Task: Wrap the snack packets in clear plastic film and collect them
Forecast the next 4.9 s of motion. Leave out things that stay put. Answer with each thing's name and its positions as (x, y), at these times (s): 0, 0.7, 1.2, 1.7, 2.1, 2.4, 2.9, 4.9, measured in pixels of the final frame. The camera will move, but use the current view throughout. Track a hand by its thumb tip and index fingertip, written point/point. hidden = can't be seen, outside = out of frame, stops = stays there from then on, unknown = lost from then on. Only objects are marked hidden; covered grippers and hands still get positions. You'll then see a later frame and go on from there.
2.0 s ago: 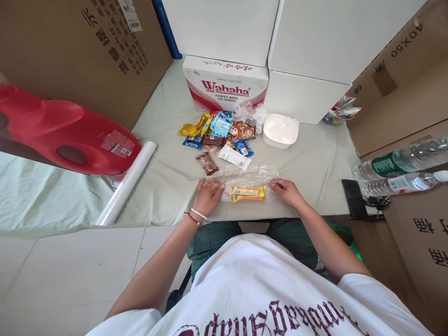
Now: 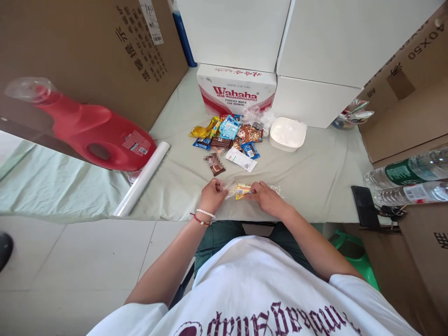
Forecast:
yellow snack packets: (242, 191) (254, 190) (253, 190) (248, 185) (247, 178) (252, 193) (310, 203) (299, 148)
clear plastic film sheet: (239, 189) (260, 192) (256, 191) (248, 185) (247, 177) (252, 194) (309, 203) (299, 148)
white plastic bowl: (288, 133) (288, 133) (288, 133) (288, 133) (288, 133) (288, 133) (293, 133) (304, 148)
left hand: (228, 189)/(225, 185) (250, 205)/(254, 190) (251, 205)/(256, 190) (243, 213)/(251, 207) (221, 201)/(225, 198) (252, 200)/(247, 186) (295, 136)/(292, 122) (206, 201)/(207, 188)
right hand: (252, 196)/(247, 196) (278, 211)/(269, 207) (268, 190)/(268, 193) (248, 193)/(245, 187) (247, 185)/(249, 180) (257, 191)/(253, 194) (310, 202)/(304, 203) unknown

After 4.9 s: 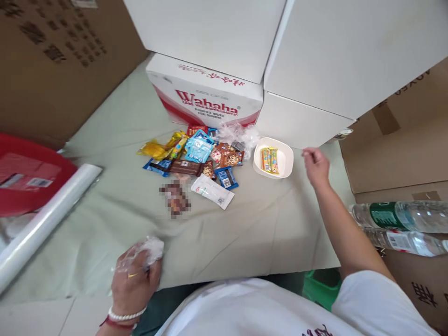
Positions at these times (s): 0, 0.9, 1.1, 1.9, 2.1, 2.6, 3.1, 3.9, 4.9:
crumpled plastic film wad: (143, 254) (266, 155) (262, 157) stops
clear plastic film sheet: hidden hidden hidden (266, 190) (216, 282) (219, 272) (206, 262) (215, 263) (226, 271)
left hand: (158, 259)/(159, 243) (265, 172)/(262, 141) (238, 193)/(240, 177) (179, 260)/(188, 256) (216, 246)/(230, 245) (205, 244)/(204, 242) (176, 249)/(184, 240) (205, 252)/(203, 247) (212, 250)/(215, 248)

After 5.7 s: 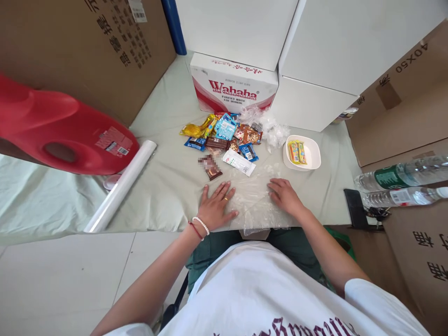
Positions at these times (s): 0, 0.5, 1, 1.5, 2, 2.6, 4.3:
clear plastic film sheet: (253, 200) (252, 199) (252, 199) (252, 199) (252, 199) (252, 199) (263, 202)
brown patterned snack packets: (248, 134) (248, 134) (249, 133) (239, 139) (240, 141) (257, 182) (256, 199)
left hand: (237, 211)/(236, 189) (239, 215)/(236, 190) (238, 214)/(236, 191) (237, 213)/(236, 191) (237, 213)/(236, 191) (237, 213)/(237, 191) (225, 180)/(220, 176)
right hand: (271, 192)/(267, 188) (253, 138)/(250, 126) (246, 132)/(249, 133) (227, 146)/(236, 148) (227, 142)/(232, 140) (254, 194)/(251, 180) (258, 209)/(256, 193)

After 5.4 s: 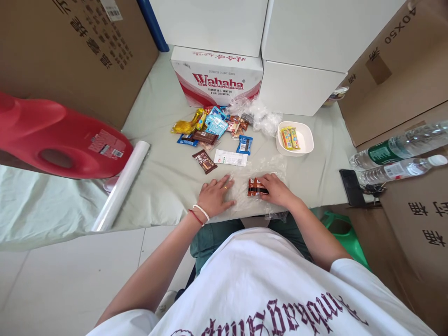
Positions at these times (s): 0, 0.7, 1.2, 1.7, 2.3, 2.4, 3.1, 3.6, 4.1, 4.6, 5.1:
clear plastic film sheet: (255, 189) (255, 189) (255, 190) (256, 184) (254, 181) (256, 181) (252, 180) (247, 180) (259, 182) (264, 184) (251, 182)
brown patterned snack packets: (258, 188) (254, 187) (258, 187) (258, 187) (258, 187) (260, 185) (254, 181) (252, 181) (256, 182) (256, 182) (251, 182)
left hand: (233, 201)/(235, 183) (232, 206)/(231, 182) (219, 205)/(231, 194) (231, 195)/(228, 196) (234, 198)/(240, 193) (249, 200)/(258, 191) (244, 193)/(251, 188) (242, 175)/(230, 175) (263, 192)/(267, 188) (263, 197)/(269, 192) (244, 198)/(244, 183)
right hand: (261, 195)/(255, 184) (257, 193)/(253, 184) (270, 207)/(266, 188) (281, 196)/(275, 196) (265, 166)/(262, 156) (258, 169)/(257, 156) (261, 197)/(249, 187) (260, 193)/(249, 188) (267, 199)/(258, 195) (277, 189)/(274, 188) (255, 174)/(254, 176)

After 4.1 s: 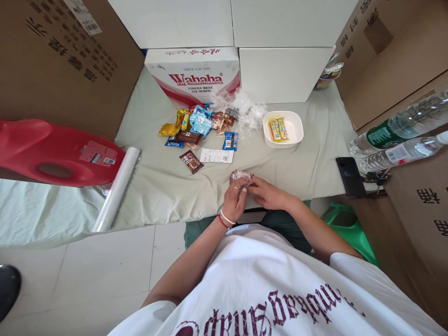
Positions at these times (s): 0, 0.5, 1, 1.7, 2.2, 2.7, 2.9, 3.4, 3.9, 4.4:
clear plastic film sheet: (241, 178) (249, 179) (235, 178) (239, 177) (240, 173) (283, 135) (301, 120) (281, 129) (285, 129) (285, 129)
brown patterned snack packets: (241, 178) (243, 178) (237, 178) (240, 176) (241, 173) (283, 136) (301, 120) (281, 129) (285, 129) (285, 129)
clear plastic film sheet: hidden hidden hidden hidden hidden hidden hidden hidden (243, 118) (257, 174)
left hand: (246, 188)/(250, 184) (250, 192)/(257, 187) (226, 195)/(225, 180) (243, 185)/(245, 181) (210, 193)/(215, 188) (212, 198)/(216, 193) (212, 198)/(216, 194) (212, 199)/(216, 194) (208, 200)/(214, 197) (236, 180)/(249, 188)
right hand: (251, 195)/(242, 191) (262, 183)/(259, 183) (239, 170)/(239, 172) (243, 172)/(241, 172) (238, 184)/(237, 176) unknown

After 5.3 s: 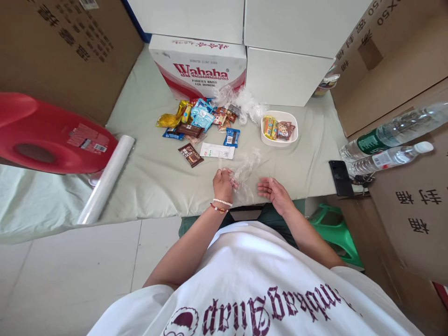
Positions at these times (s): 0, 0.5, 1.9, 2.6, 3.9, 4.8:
clear plastic film sheet: (245, 175) (223, 179) (235, 187) stops
blue snack packet: (232, 137) (232, 137) (232, 137) (231, 138) (216, 122) (227, 182)
left hand: (227, 166)/(229, 173) (199, 171)/(202, 177) (219, 193)/(216, 173) (213, 190)/(214, 174) stops
right hand: (266, 179)/(262, 181) (243, 172)/(248, 169) (260, 168)/(260, 164) (229, 137)/(237, 138) (216, 123)/(217, 116) (233, 189)/(230, 173)

